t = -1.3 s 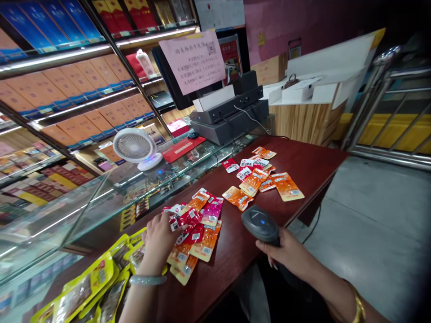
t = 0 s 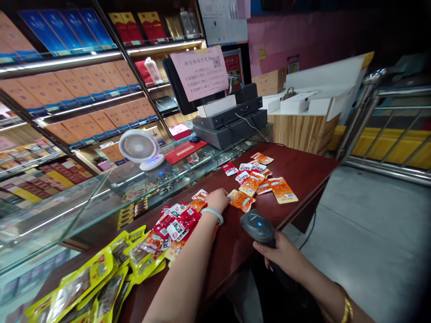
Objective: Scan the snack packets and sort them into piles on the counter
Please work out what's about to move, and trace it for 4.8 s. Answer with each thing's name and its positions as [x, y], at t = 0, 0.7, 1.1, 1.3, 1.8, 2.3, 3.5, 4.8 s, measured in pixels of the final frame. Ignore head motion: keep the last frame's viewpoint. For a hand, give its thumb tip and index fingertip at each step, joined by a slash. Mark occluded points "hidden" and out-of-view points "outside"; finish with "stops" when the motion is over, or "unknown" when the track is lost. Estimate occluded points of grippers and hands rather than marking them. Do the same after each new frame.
handheld barcode scanner: [259, 229] [238, 228] [252, 223] [257, 221] [271, 219] [266, 223] [255, 228] [261, 228]
orange snack packet: [240, 200] [219, 209] [179, 220] [182, 217] [182, 219] [182, 219] hidden hidden
orange snack packet: [251, 184] [251, 184] [251, 184] [251, 184] [253, 183] [247, 196] [197, 208] [182, 221]
red and white snack packet: hidden hidden hidden hidden hidden [249, 181] [249, 181] [243, 200]
left hand: [231, 198]/[227, 198] [214, 204]/[217, 210] [174, 207]/[176, 210] [183, 202]/[179, 201] [251, 185]/[241, 183] [235, 185]/[234, 191] [193, 197]/[190, 199] [232, 196]/[231, 196]
right hand: [251, 243]/[258, 244] [231, 246]/[238, 246] [245, 239]/[251, 239] [251, 237]/[255, 237] [264, 231]/[268, 233] [259, 238]/[265, 241] [250, 247]/[254, 244] [256, 245]/[260, 244]

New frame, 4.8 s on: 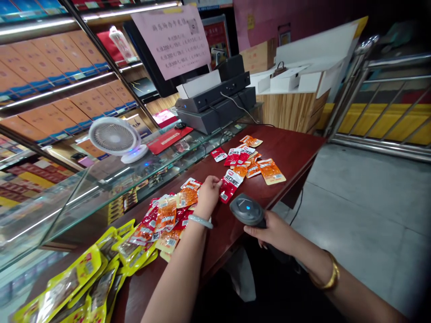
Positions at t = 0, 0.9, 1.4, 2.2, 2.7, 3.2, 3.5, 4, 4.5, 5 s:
handheld barcode scanner: [248, 211] [233, 217] [249, 210] [255, 209] [244, 216] [252, 210] [257, 207] [298, 197] [293, 200] [257, 207]
red and white snack packet: [230, 186] [172, 207] [186, 200] stops
orange snack packet: [240, 171] [240, 171] [240, 171] [233, 181] [198, 191] [166, 205] [171, 201] hidden hidden hidden
large orange snack packet: [271, 171] [271, 171] [271, 171] [271, 171] [271, 171] [271, 171] [271, 171] [271, 171] [260, 179] [228, 186]
left hand: [220, 183]/[219, 182] [165, 198]/[166, 200] [220, 181]/[218, 177] [228, 183]/[223, 181] [191, 191]/[188, 187] [170, 202]/[159, 199] [238, 182]/[232, 177] [273, 176]/[264, 156] [260, 182]/[251, 168] [223, 187]/[214, 176]
right hand: [243, 228]/[248, 226] [229, 235]/[235, 233] [244, 225]/[248, 223] [251, 226]/[255, 224] [239, 235]/[242, 231] unknown

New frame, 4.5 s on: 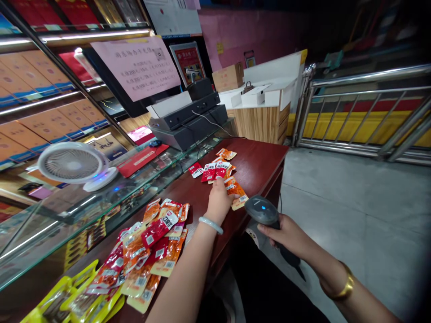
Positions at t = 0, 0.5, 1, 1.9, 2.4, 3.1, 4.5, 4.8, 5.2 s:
handheld barcode scanner: [263, 212] [230, 225] [189, 233] [202, 173] [201, 180] [193, 211] [203, 204] [175, 230] [155, 256]
large orange snack packet: [235, 193] [203, 204] [143, 240] hidden hidden hidden hidden hidden hidden
red and white snack packet: [196, 170] [196, 170] [196, 170] [195, 167] [184, 185] [140, 238] [138, 238] hidden hidden
red and white snack packet: [209, 173] [209, 173] [209, 173] [209, 173] [209, 173] [209, 173] [186, 185] [156, 211] [120, 247]
left hand: [235, 196]/[225, 182] [199, 207]/[189, 196] [140, 235]/[130, 223] [198, 175]/[189, 166] [184, 193]/[184, 183] [133, 242]/[133, 231] [180, 188]/[182, 192] [148, 220]/[152, 219] [108, 258]/[107, 253]
right hand: [256, 226]/[263, 230] [224, 244]/[230, 241] [185, 256]/[189, 249] [196, 181]/[203, 182] [195, 191]/[205, 193] [190, 227]/[198, 224] [200, 220]/[208, 217] [170, 252]/[181, 247] [143, 289]/[161, 271]

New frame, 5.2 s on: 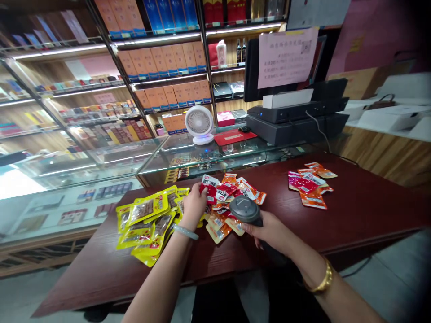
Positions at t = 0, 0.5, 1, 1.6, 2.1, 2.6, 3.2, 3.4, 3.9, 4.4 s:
handheld barcode scanner: [246, 211] [261, 211] [343, 224] [344, 229] [281, 225] [249, 224] [298, 221] [333, 225] [347, 230] [333, 228]
red and white snack packet: [210, 188] [226, 188] [225, 189] [225, 189] hidden hidden hidden hidden hidden hidden
red and white snack packet: [309, 182] [309, 182] [305, 180] [297, 188] [254, 194] [209, 195] stops
orange snack packet: [314, 201] [314, 201] [314, 201] [314, 201] [314, 201] [314, 201] [314, 201] [314, 201] [299, 207] [290, 206]
left hand: [205, 189]/[202, 186] [227, 191]/[222, 182] [311, 187]/[299, 181] [294, 188]/[293, 183] [247, 195]/[250, 193] [202, 197]/[199, 190] [269, 203]/[268, 193] [308, 212]/[314, 198] [312, 217]/[305, 218] [294, 218]/[281, 201]
right hand: [237, 226]/[242, 224] [255, 227]/[258, 225] [332, 231]/[334, 238] [335, 238]/[336, 243] [274, 241]/[278, 242] [243, 242]/[247, 241] [289, 234]/[290, 232] [322, 235]/[325, 239] [336, 238]/[335, 242] [322, 237]/[321, 239]

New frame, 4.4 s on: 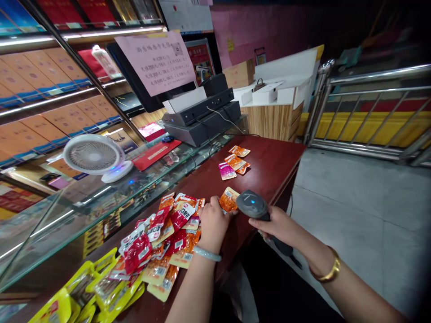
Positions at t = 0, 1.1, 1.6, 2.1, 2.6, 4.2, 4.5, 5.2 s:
handheld barcode scanner: [253, 205] [241, 202] [244, 195] [244, 197] [236, 203] [256, 171] [249, 177] [247, 173]
orange snack packet: [229, 199] [213, 217] [215, 217] [215, 217] [215, 217] hidden hidden hidden
magenta snack packet: [227, 170] [227, 170] [226, 169] [219, 179] [216, 187] [215, 212] stops
orange snack packet: [236, 162] [236, 162] [236, 162] [236, 162] [236, 162] [231, 163] [225, 172] [213, 194]
left hand: [232, 211]/[218, 201] [213, 207]/[209, 198] [229, 173]/[216, 172] [216, 183]/[212, 185] [209, 189]/[206, 188] [224, 161]/[220, 157] unknown
right hand: [248, 220]/[251, 219] [237, 216]/[239, 215] [240, 207]/[242, 203] [240, 211]/[242, 210] [232, 217]/[234, 214] [252, 181]/[255, 182] [246, 189]/[250, 190] [247, 184]/[249, 184]

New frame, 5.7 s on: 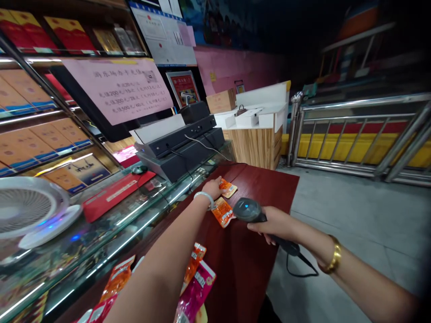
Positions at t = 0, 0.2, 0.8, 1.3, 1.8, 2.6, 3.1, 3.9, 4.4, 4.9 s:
handheld barcode scanner: [249, 211] [254, 212] [247, 248] [211, 317] [235, 300] [251, 282] outside outside outside outside
orange snack packet: [227, 188] [230, 191] [205, 223] [158, 300] hidden hidden hidden hidden hidden hidden
orange snack packet: [222, 212] [222, 212] [222, 212] [222, 212] [222, 212] [213, 239] [173, 301] [164, 295] [175, 299] [194, 299]
left hand: [226, 192]/[222, 177] [225, 193]/[222, 183] [201, 218]/[197, 214] [151, 296]/[150, 276] [196, 250]/[186, 247] [212, 260]/[201, 243] [157, 322]/[157, 301] outside/[143, 302] outside/[156, 305] [184, 320]/[178, 296]
right hand: [247, 228]/[253, 227] [250, 229]/[258, 227] [244, 279]/[250, 271] outside outside [251, 321]/[254, 305] outside outside outside outside

